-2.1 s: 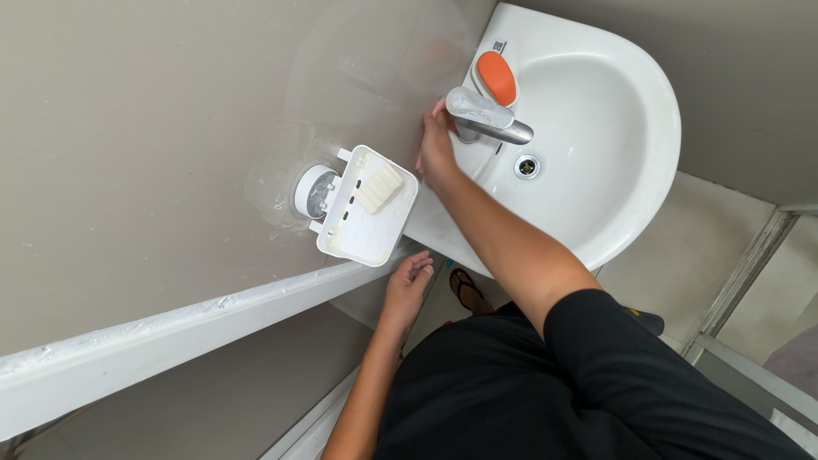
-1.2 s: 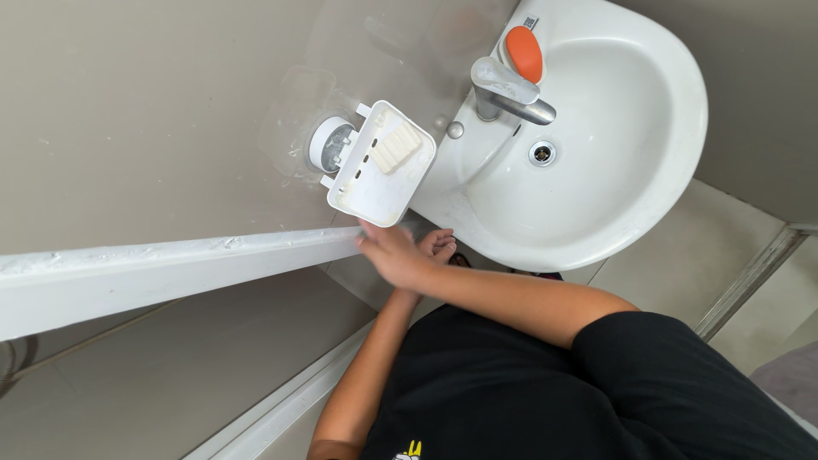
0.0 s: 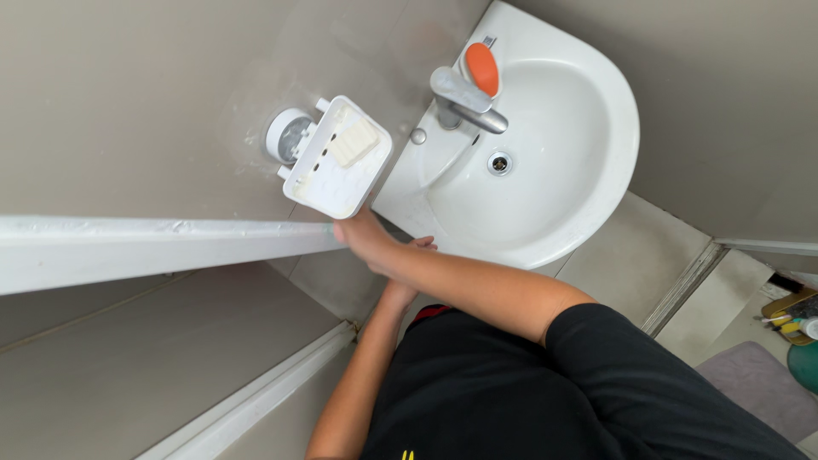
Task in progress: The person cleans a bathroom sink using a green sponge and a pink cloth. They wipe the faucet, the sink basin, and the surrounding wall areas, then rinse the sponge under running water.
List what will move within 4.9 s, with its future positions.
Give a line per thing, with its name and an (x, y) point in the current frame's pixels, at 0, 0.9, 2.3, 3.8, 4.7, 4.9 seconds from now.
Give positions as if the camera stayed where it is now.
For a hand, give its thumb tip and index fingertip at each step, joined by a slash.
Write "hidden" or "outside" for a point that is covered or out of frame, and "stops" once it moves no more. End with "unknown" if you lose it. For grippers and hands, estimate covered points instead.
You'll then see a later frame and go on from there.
pink and green cleaning cloth: (339, 231) (408, 136) (452, 88) (506, 21) (519, 28) (511, 35)
left hand: (435, 254)/(432, 240) (419, 252)/(421, 241) (446, 275)/(450, 262) (529, 154)/(526, 145) (533, 162)/(529, 152) (541, 157)/(537, 147)
right hand: (336, 201)/(332, 214) (377, 161)/(374, 151) (453, 89)/(429, 95) outside outside outside

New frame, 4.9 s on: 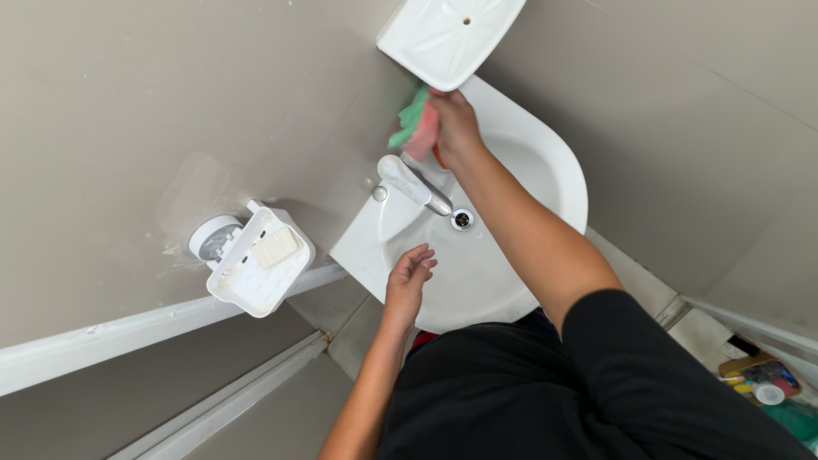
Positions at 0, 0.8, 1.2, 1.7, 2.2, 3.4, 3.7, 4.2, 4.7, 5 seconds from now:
pink and green cleaning cloth: (417, 126) (398, 323) (409, 337) (482, 328) (535, 333) (612, 189) (590, 159) (610, 179) (631, 208) (587, 129)
left hand: (426, 262)/(429, 246) (389, 334)/(393, 325) (399, 346)/(414, 339) (456, 330)/(467, 319) (522, 332)/(518, 315) (559, 300)/(557, 279) (564, 288)/(560, 265) (578, 263)/(577, 248) (606, 255)/(606, 241) (600, 257)/(601, 243)
right hand: (432, 95)/(427, 83) (413, 324)/(412, 319) (424, 341)/(423, 332) (511, 313)/(493, 311) (547, 311)/(528, 302) (659, 229)/(638, 203) (628, 203)/(609, 176) (659, 224)/(630, 197) (684, 243)/(641, 219) (636, 168)/(602, 139)

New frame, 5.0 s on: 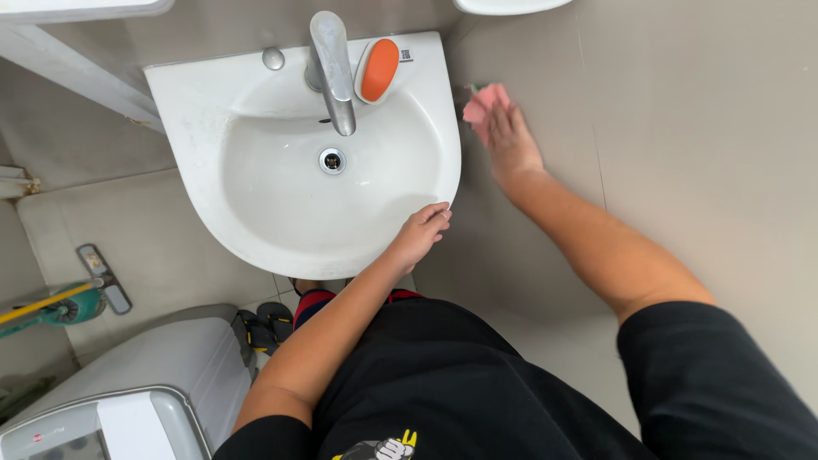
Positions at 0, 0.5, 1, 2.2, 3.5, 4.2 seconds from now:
pink and green cleaning cloth: (484, 107) (477, 181) (486, 181) (481, 96) (466, 49) (487, 179)
left hand: (446, 214)/(448, 207) (439, 201)/(442, 195) (445, 201)/(445, 195) (438, 197)/(438, 189) (425, 194)/(423, 183) (437, 200)/(439, 188)
right hand: (499, 160)/(489, 124) (496, 218)/(477, 191) (495, 219)/(478, 192) (498, 148)/(481, 121) (492, 104)/(468, 83) (508, 213)/(490, 192)

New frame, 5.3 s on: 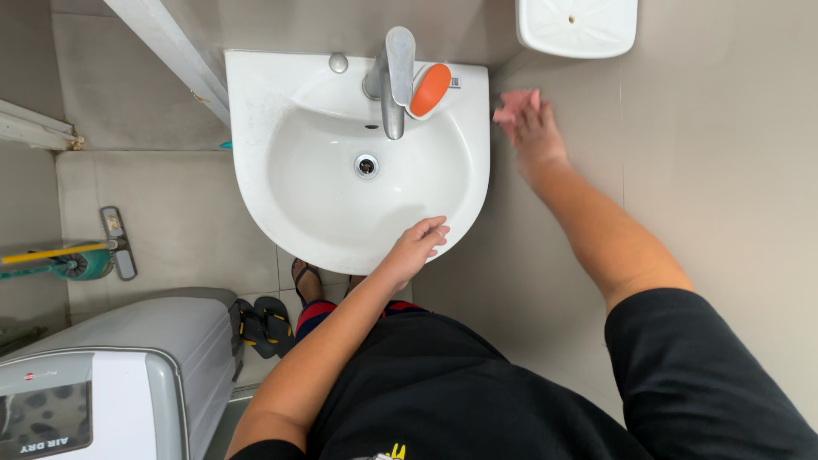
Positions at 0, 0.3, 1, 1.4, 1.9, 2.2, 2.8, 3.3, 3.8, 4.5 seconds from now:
pink and green cleaning cloth: (515, 109) (498, 191) (500, 229) (508, 146) (495, 175) (483, 241) (504, 148) (470, 257) (456, 242) (423, 259)
left hand: (441, 232)/(444, 220) (437, 234)/(443, 223) (442, 235)/(446, 226) (444, 243)/(445, 234) (435, 239)/(436, 229) (437, 236)/(439, 226) (437, 237)/(438, 226) (437, 232)/(435, 222) (439, 234)/(432, 226) (424, 258)/(432, 251)
right hand: (522, 152)/(511, 121) (510, 237)/(495, 204) (521, 269)/(504, 236) (522, 190)/(511, 159) (504, 219)/(497, 197) (510, 280)/(492, 257) (502, 188)/(497, 166) (478, 254)/(479, 254) (473, 236)/(457, 231) (447, 246)/(412, 243)

